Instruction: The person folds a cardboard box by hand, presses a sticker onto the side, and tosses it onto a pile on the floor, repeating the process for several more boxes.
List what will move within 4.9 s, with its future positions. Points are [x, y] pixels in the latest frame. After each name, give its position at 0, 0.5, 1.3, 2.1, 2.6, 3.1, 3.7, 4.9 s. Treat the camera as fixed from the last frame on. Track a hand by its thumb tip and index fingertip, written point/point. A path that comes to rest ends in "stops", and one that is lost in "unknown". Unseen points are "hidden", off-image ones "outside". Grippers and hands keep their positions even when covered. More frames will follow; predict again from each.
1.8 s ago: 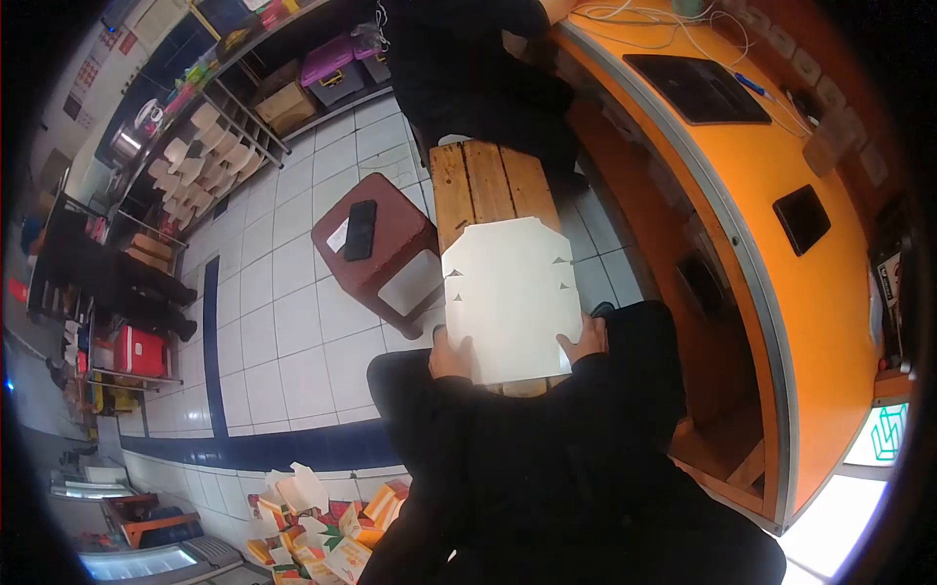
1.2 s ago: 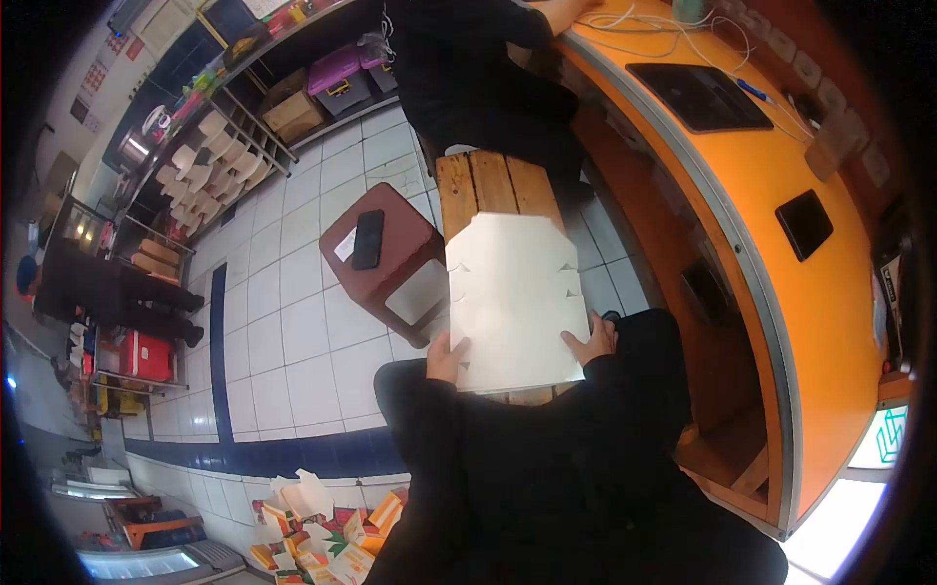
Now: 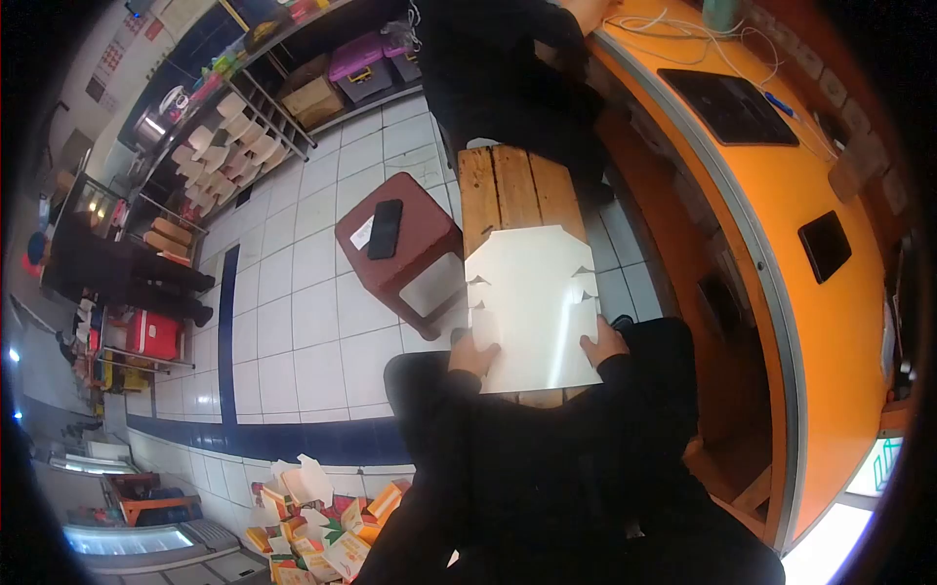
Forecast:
white cardboard food box with orange and green print: [533, 310] [531, 305] [531, 303] [533, 297] [532, 303] [523, 310] [523, 311] [521, 330]
left hand: [495, 339]/[485, 329] [499, 332]/[490, 326] [505, 355]/[493, 357] [489, 355]/[461, 341] [522, 377]/[519, 372] [515, 388]/[526, 372] [531, 378]/[533, 358] [556, 363]/[535, 319]
right hand: [582, 333]/[593, 317] [571, 327]/[577, 320] [576, 356]/[580, 347] [557, 355]/[548, 336] [557, 377]/[552, 370] [530, 268]/[532, 227] [533, 274]/[531, 234] [534, 310]/[528, 303]

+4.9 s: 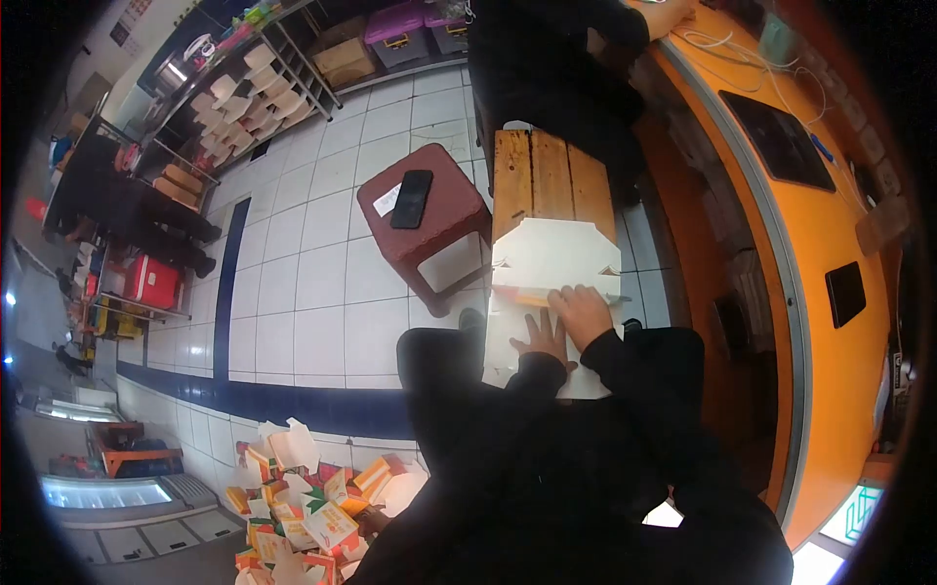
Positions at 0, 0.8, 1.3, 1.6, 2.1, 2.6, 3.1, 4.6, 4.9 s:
white cardboard food box with orange and green print: [545, 322] [542, 339] [554, 312] [557, 310] [556, 301] [555, 292] [555, 299] [558, 302] [558, 291]
left hand: [573, 359]/[558, 312] [575, 354]/[563, 339] [513, 338]/[486, 324] [512, 356]/[484, 342] [505, 345]/[489, 318] [504, 343]/[489, 310] [519, 354]/[528, 320] [600, 347]/[600, 329] [487, 307]/[479, 300]
right hand: [562, 304]/[558, 296] [558, 347]/[557, 338] [602, 278]/[624, 249] [605, 363]/[626, 350] [613, 339]/[622, 322] [610, 341]/[628, 314] [606, 353]/[596, 326] [608, 338]/[612, 334] [616, 338]/[620, 333]

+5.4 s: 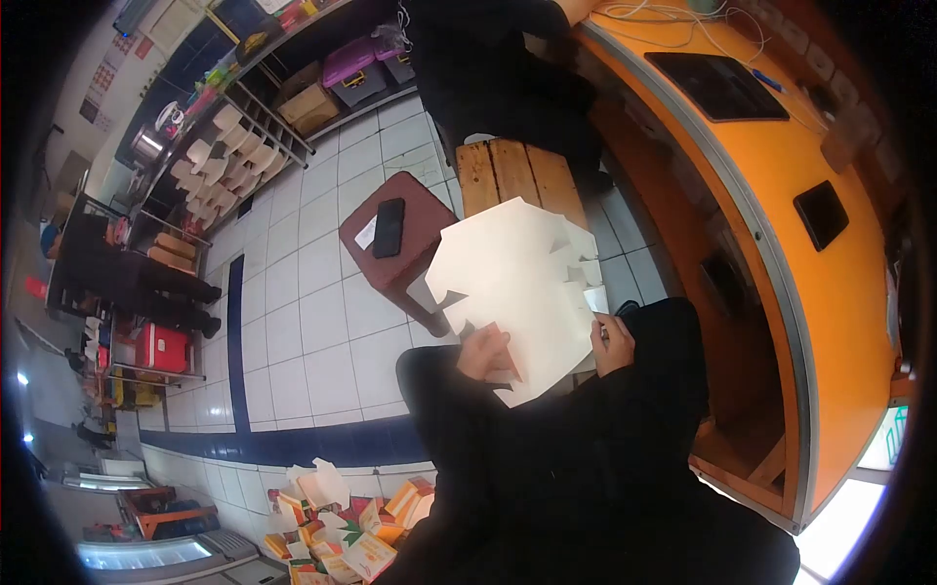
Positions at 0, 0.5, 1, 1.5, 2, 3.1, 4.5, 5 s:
white cardboard food box with orange and green print: [515, 297] [495, 290] [522, 287] [516, 296] [540, 312] [518, 303] outside hidden
white cardboard food box with orange and green print: hidden [573, 254] [573, 254] [573, 254] [573, 254] [573, 254] [573, 254] [516, 307]
left hand: [505, 331]/[511, 327] [500, 314]/[494, 314] [527, 325]/[521, 324] [472, 315]/[475, 321] [510, 334]/[504, 335] [559, 308]/[558, 324] [340, 555]/[327, 560] [486, 340]/[466, 335]
right hand: [595, 320]/[598, 312] [529, 383]/[529, 371] [538, 348]/[547, 347] [520, 353]/[522, 345] [515, 338]/[511, 321] [565, 294]/[570, 297] [579, 315]/[580, 284] [592, 325]/[606, 300]

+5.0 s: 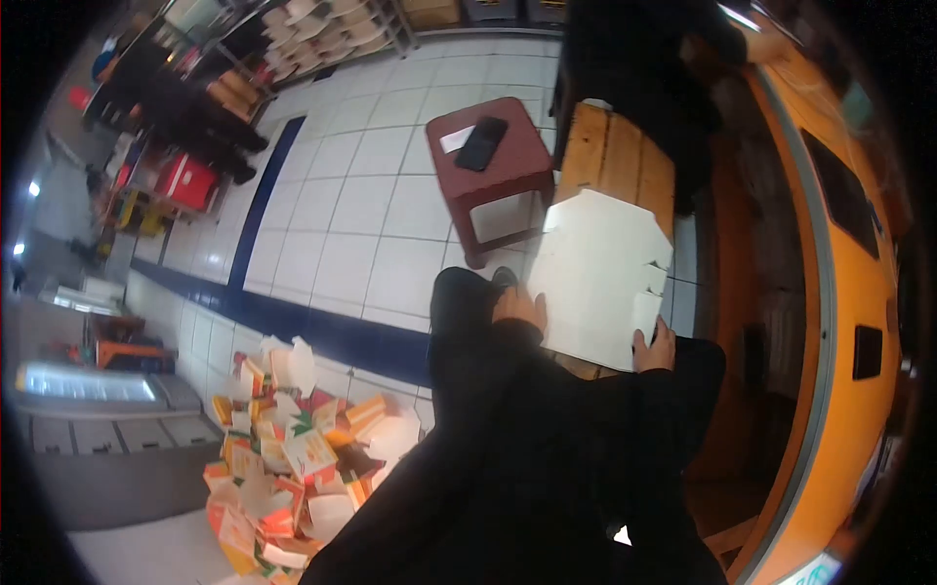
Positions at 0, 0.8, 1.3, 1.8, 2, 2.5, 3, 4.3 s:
white cardboard food box with orange and green print: [600, 278] [596, 278] [598, 272] [594, 280] [593, 280] [591, 268] [592, 265] [576, 254]
left hand: [540, 294]/[521, 280] [551, 304]/[547, 276] [546, 296]/[536, 282] [559, 321]/[561, 289] [557, 332]/[567, 300] [622, 295]/[617, 295] [634, 313]/[633, 303] [576, 281]/[569, 284]
right hand: [639, 329]/[660, 313] [648, 315]/[654, 307] [656, 315]/[657, 308] [631, 334]/[643, 312] [629, 344]/[630, 318] [644, 344]/[664, 314] [644, 340]/[647, 330] [652, 331]/[670, 318]

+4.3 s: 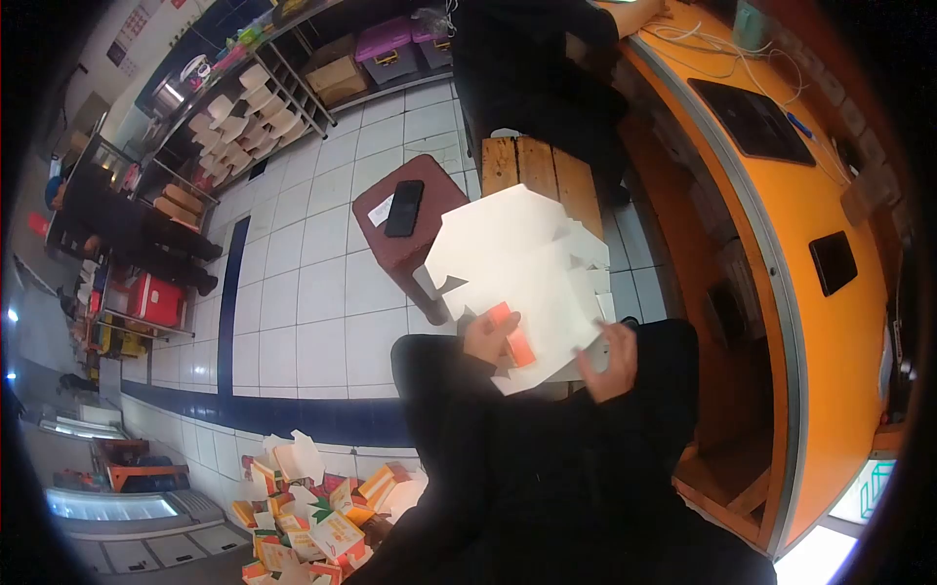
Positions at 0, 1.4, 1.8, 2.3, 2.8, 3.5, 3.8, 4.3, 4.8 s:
white cardboard food box with orange and green print: [515, 285] [530, 290] [547, 307] [544, 307] [517, 304] [522, 310] [509, 321] outside hidden
left hand: [514, 313]/[511, 317] [486, 319]/[485, 324] [506, 329]/[503, 332] [504, 331]/[494, 336] [579, 312]/[566, 318] [551, 336]/[542, 323] [495, 375]/[484, 377] [234, 563]/[226, 583] [429, 355]/[411, 349]
right hand: [596, 336]/[610, 318] [522, 355]/[523, 344] [524, 347]/[521, 332] [596, 283]/[606, 267] [577, 290]/[585, 293] [583, 327]/[592, 316] [572, 365]/[562, 337] [575, 335]/[572, 306] [609, 317]/[618, 299]

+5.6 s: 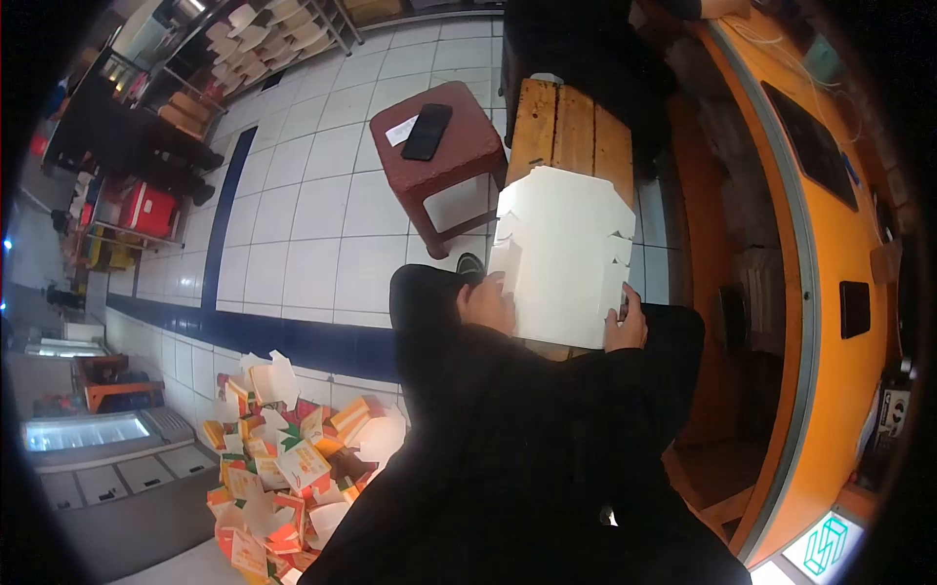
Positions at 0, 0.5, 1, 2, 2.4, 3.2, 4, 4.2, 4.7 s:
white cardboard food box with orange and green print: [565, 257] [568, 256] [563, 250] [570, 247] [540, 250] [528, 230] [544, 241] [547, 246] [555, 254]
left hand: [509, 293]/[495, 265] [528, 303]/[539, 276] [588, 271]/[586, 276] [486, 249]/[481, 240] [518, 276]/[530, 272] [532, 268]/[526, 263] [480, 253]/[499, 260] [494, 254]/[497, 253] [512, 267]/[512, 264]
right hand: [612, 307]/[628, 282] [593, 314]/[596, 286] [618, 320]/[634, 310] [621, 303]/[624, 298] [610, 304]/[613, 299] [551, 320]/[560, 321] [544, 309]/[549, 296] [541, 314]/[545, 307] [534, 301]/[540, 301]

